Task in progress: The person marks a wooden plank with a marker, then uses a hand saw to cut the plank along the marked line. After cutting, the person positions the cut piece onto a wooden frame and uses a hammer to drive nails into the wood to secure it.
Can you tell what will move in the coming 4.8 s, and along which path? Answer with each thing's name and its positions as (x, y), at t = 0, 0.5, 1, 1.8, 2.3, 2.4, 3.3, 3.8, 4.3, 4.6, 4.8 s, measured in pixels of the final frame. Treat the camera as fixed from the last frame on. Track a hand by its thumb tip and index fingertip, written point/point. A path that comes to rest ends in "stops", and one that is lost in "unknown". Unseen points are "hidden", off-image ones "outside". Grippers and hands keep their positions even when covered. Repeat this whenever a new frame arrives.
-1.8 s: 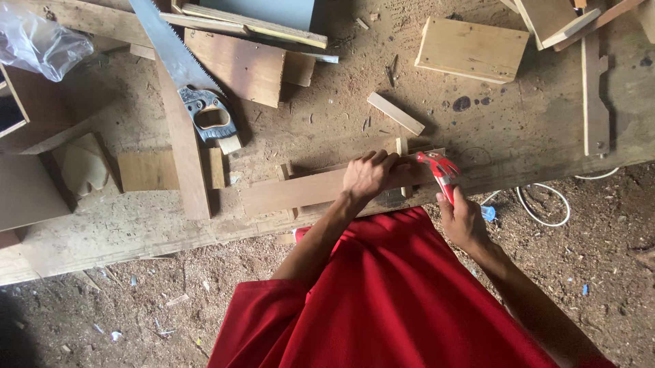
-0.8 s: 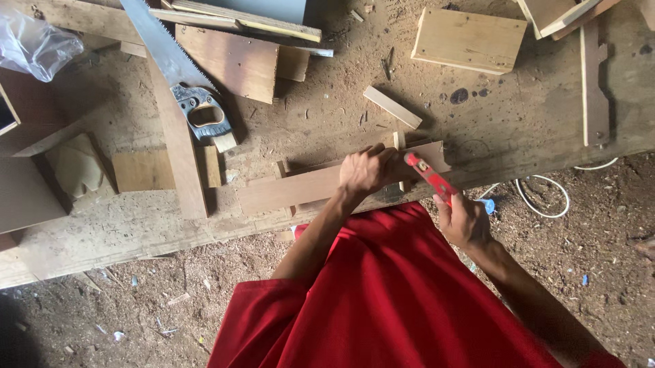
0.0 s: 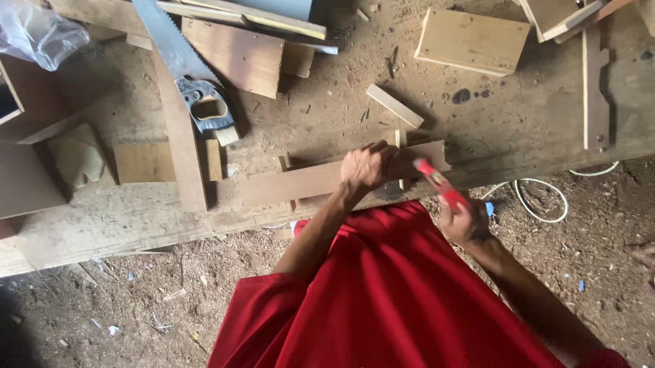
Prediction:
red claw hammer: (446, 191) (439, 188) (453, 176) (429, 186) (442, 174) (433, 180) (470, 169) (485, 165) (477, 161) (481, 159) (484, 156)
left hand: (399, 162)/(395, 156) (399, 165)/(395, 159) (403, 157)/(397, 152) (384, 160)/(379, 158) (385, 159)/(381, 153) (387, 159)/(382, 148) (395, 181)/(386, 134) (361, 186)/(342, 138) (360, 143)/(359, 140) (365, 90)/(367, 79) (361, 116)/(360, 95)
right hand: (441, 195)/(441, 188) (440, 195)/(447, 199) (445, 186)/(454, 192) (431, 196)/(438, 192) (433, 184)/(442, 186) (432, 188)/(441, 188) (462, 174)/(466, 185) (475, 168)/(479, 182) (462, 165)/(465, 177) (469, 160)/(467, 171) (472, 156)/(471, 171)

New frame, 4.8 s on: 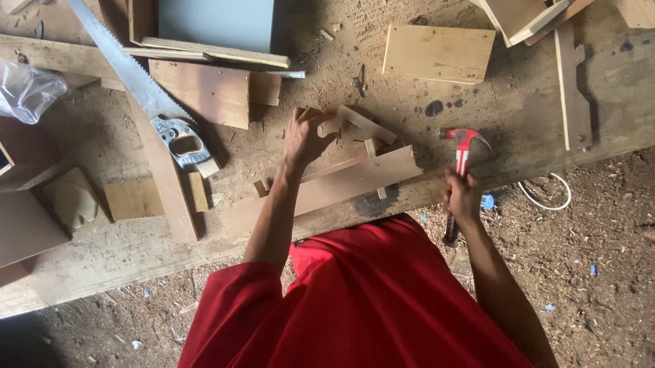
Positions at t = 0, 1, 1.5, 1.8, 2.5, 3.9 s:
red claw hammer: (461, 168) (464, 167) (466, 189) (436, 204) (288, 217) (296, 218)
wooden plank frame with two crosspieces: (321, 191) (321, 191) (313, 203) (308, 197) (308, 199) (314, 194)
left hand: (335, 137)/(331, 117) (280, 183)/(283, 174) (246, 212)/(242, 194) (252, 208)/(252, 202) (256, 207)/(238, 192) (264, 208)/(242, 192)
right hand: (448, 168)/(450, 182) (453, 166)/(455, 181) (457, 183)/(455, 190) (426, 196)/(424, 206) (285, 224)/(300, 224) (294, 225)/(305, 222)

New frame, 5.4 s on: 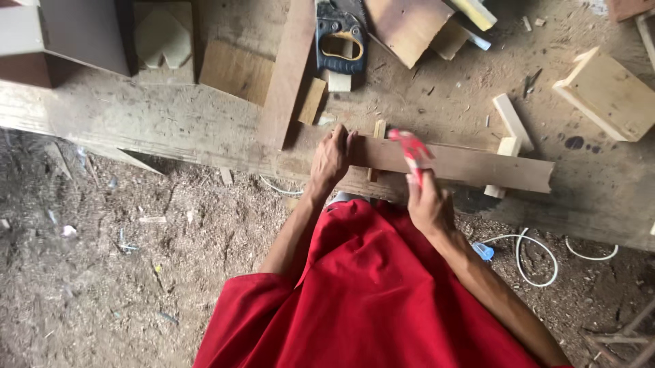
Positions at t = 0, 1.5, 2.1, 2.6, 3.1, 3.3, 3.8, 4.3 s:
red claw hammer: (416, 171) (421, 176) (427, 175) (435, 179) (431, 195) (412, 194) (407, 197) (414, 194)
wooden plank frame with two crosspieces: (441, 163) (443, 160) (455, 157) (462, 156) stops
left hand: (355, 131)/(346, 134) (355, 131)/(344, 133) (363, 134)/(354, 140) (368, 136)/(359, 143) stops
right hand: (410, 174)/(419, 172) (416, 191)/(420, 182) (419, 185)/(422, 181) (432, 181)/(422, 192) (430, 187)/(416, 199) (420, 190)/(407, 201) (410, 192)/(396, 203) (416, 189)/(399, 198)

